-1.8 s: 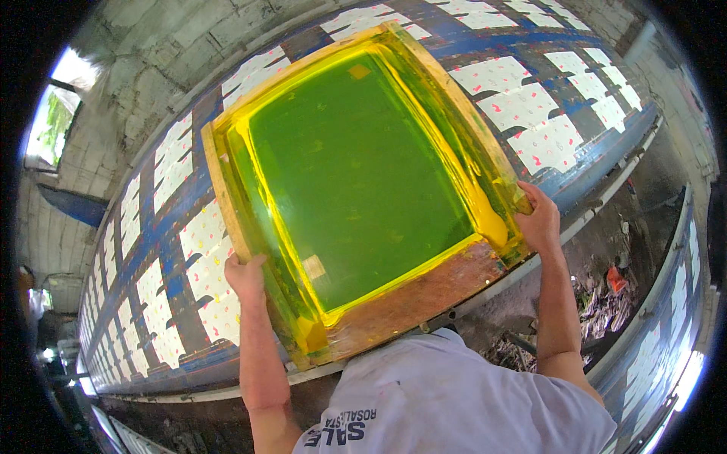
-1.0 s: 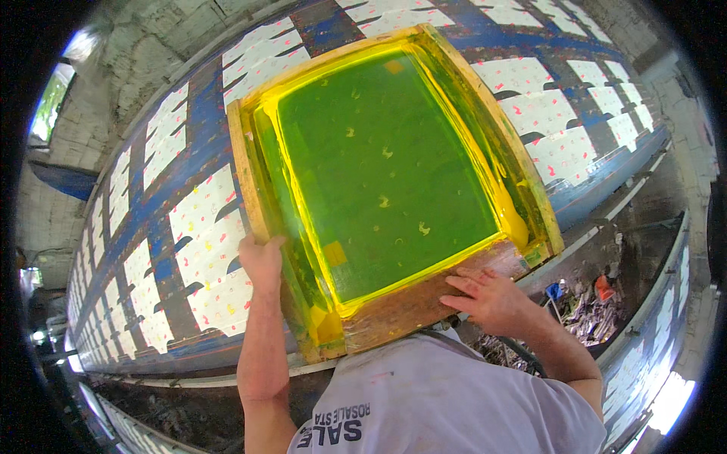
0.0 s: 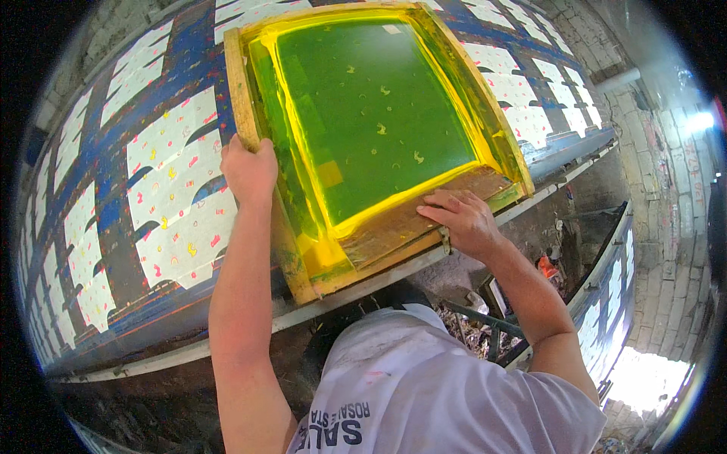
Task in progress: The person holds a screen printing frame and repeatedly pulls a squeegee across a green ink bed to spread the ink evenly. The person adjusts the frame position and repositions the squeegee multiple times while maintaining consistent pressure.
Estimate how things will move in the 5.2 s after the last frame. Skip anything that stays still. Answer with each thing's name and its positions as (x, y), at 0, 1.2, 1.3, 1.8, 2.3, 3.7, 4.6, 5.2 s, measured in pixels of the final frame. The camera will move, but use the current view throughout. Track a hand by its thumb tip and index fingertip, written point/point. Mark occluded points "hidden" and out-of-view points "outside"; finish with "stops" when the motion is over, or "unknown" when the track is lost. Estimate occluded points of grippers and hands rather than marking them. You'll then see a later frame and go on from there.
wooden screen printing frame with green mesh: (369, 125) (361, 115) (361, 117) (367, 121) (377, 118) (397, 102) (507, 89) (513, 93)
wooden squeegee: (426, 218) (329, 26) (330, 29) (372, 108) (405, 194) (477, 211) stops
left hand: (262, 142)/(240, 137) (250, 154)/(236, 161) (249, 153)/(235, 162) (254, 143)/(236, 153) (259, 142)/(236, 147) (240, 166)/(225, 174) (412, 106)/(401, 102) (428, 105)/(422, 111)
right hand: (448, 218)/(423, 208) (352, 18)/(335, 11) (351, 20)/(335, 12) (395, 101)/(374, 96) (434, 214)/(416, 199) (537, 124)/(512, 109) (570, 116)/(559, 107) (564, 134)/(565, 116)

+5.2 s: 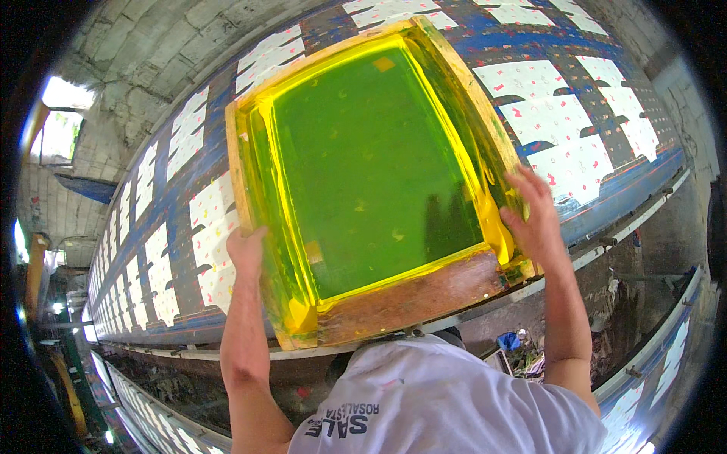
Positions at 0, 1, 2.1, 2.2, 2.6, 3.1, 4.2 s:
wooden squeegee: (411, 302) (447, 272) (353, 81) (345, 72) (346, 80) (394, 190) (415, 298)
left hand: (263, 227)/(254, 238) (270, 218)/(265, 209) (261, 224)/(256, 224) (260, 225)/(256, 224) (259, 224)/(254, 225) (263, 216)/(250, 211) (259, 212)/(248, 228)
right hand: (507, 217)/(507, 181) (435, 304)/(408, 290) (356, 80)/(336, 77) (352, 71)/(334, 67) (351, 74)/(334, 69) (398, 195)/(378, 193) (517, 237)/(521, 215)

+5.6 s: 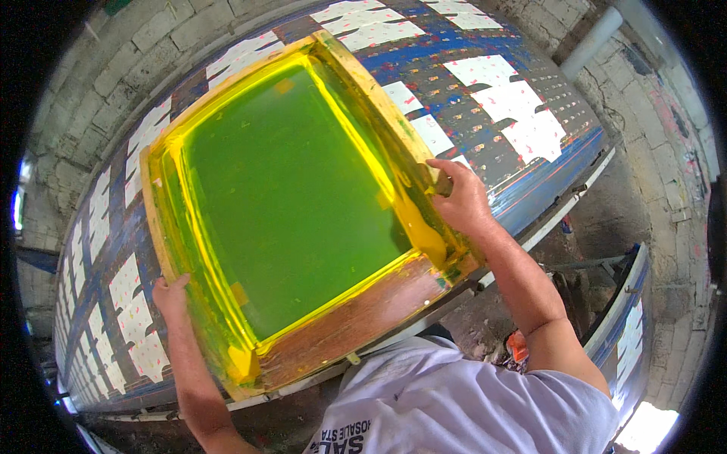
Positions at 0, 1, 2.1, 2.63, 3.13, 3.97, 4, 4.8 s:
wooden screen printing frame with green mesh: (290, 207) (392, 161) (380, 175) (374, 176) (372, 169) (380, 182) (382, 184) (372, 168)
wooden squeegee: (352, 323) (352, 323) (445, 264) (375, 142) (321, 70) (416, 184) (421, 192) (468, 255)
left hand: (185, 275)/(177, 273) (269, 232)/(257, 237) (281, 205)/(272, 219) (265, 208)/(267, 229) (262, 219)/(262, 241) (262, 208)/(254, 227) (264, 207)/(254, 225) (256, 212)/(241, 224)
right hand: (439, 197)/(430, 164) (514, 169)/(510, 140) (482, 257)/(453, 251) (395, 143)/(369, 138) (342, 68)/(325, 64) (422, 183)/(411, 179) (427, 192)/(416, 187) (540, 187)/(545, 180)

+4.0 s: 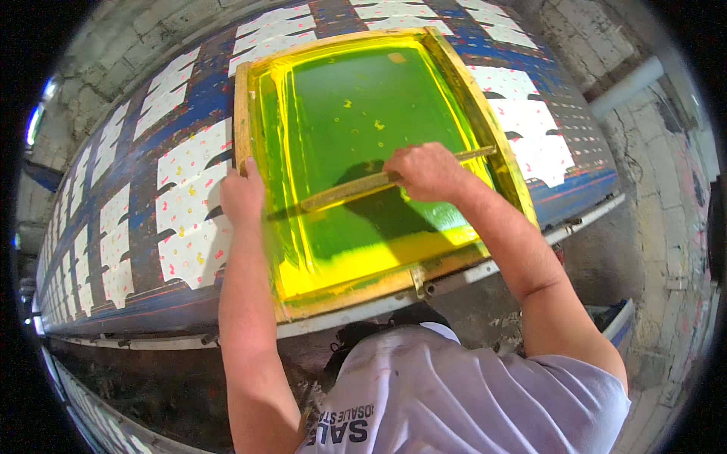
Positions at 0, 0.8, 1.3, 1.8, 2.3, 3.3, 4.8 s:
wooden screen printing frame with green mesh: (367, 161) (366, 146) (335, 153) (388, 140) (390, 140) (388, 125) (391, 137)
wooden squeegee: (398, 176) (427, 250) (427, 250) (427, 250) (427, 250) (427, 250) (420, 243)
left hand: (249, 158)/(238, 174) (242, 162)/(229, 171) (228, 169)/(212, 186) (242, 184)/(226, 193) (247, 187)/(238, 187) (262, 162)/(258, 160) (277, 153)/(273, 141)
right hand: (403, 177)/(394, 170) (527, 204)/(535, 200) (568, 204)/(576, 197) (512, 159)/(509, 135) (537, 141)/(519, 134) (541, 129)/(525, 117) (435, 254)/(416, 234)

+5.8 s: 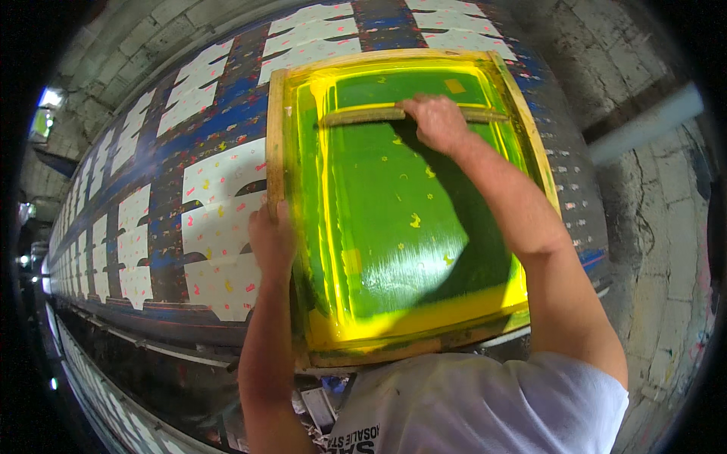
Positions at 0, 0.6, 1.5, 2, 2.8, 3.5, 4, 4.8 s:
wooden screen printing frame with green mesh: (409, 193) (408, 194) (419, 197) (415, 191) (431, 188) (450, 212) (454, 336) (536, 423)
wooden squeegee: (411, 113) (393, 69) (451, 282) (428, 307) (429, 331) stops
left hand: (282, 204)/(274, 205) (274, 206)/(269, 212) (293, 199)/(271, 187) (288, 204)/(262, 208) (291, 217)/(272, 221) (253, 261)/(239, 251) outside outside
right hand: (422, 121)/(402, 107) (409, 73)/(396, 64) (454, 311)/(446, 294) (486, 320)/(484, 291) (566, 219)/(555, 205) (586, 242)/(570, 206) (570, 259)/(545, 224) (603, 320)/(578, 312)

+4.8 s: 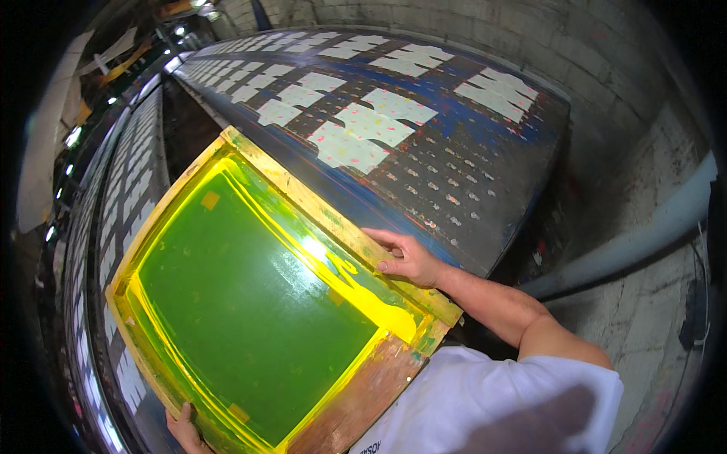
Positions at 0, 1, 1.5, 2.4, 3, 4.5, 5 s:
wooden screen printing frame with green mesh: (250, 301) (367, 280) (409, 194) (460, 132) (538, 85) (572, 102) (561, 114)
left hand: (184, 402)/(173, 395) (274, 412)/(256, 405) (278, 363)/(254, 355) (355, 253)/(335, 247) (491, 134)/(471, 126) (612, 186)/(607, 190) (615, 215)/(612, 228)
right hand: (374, 268)/(361, 231) (499, 224)/(474, 194) (515, 156)/(495, 136) (551, 116)/(532, 104) (590, 91)/(570, 90) (563, 62)/(548, 67) (529, 50)/(513, 57)

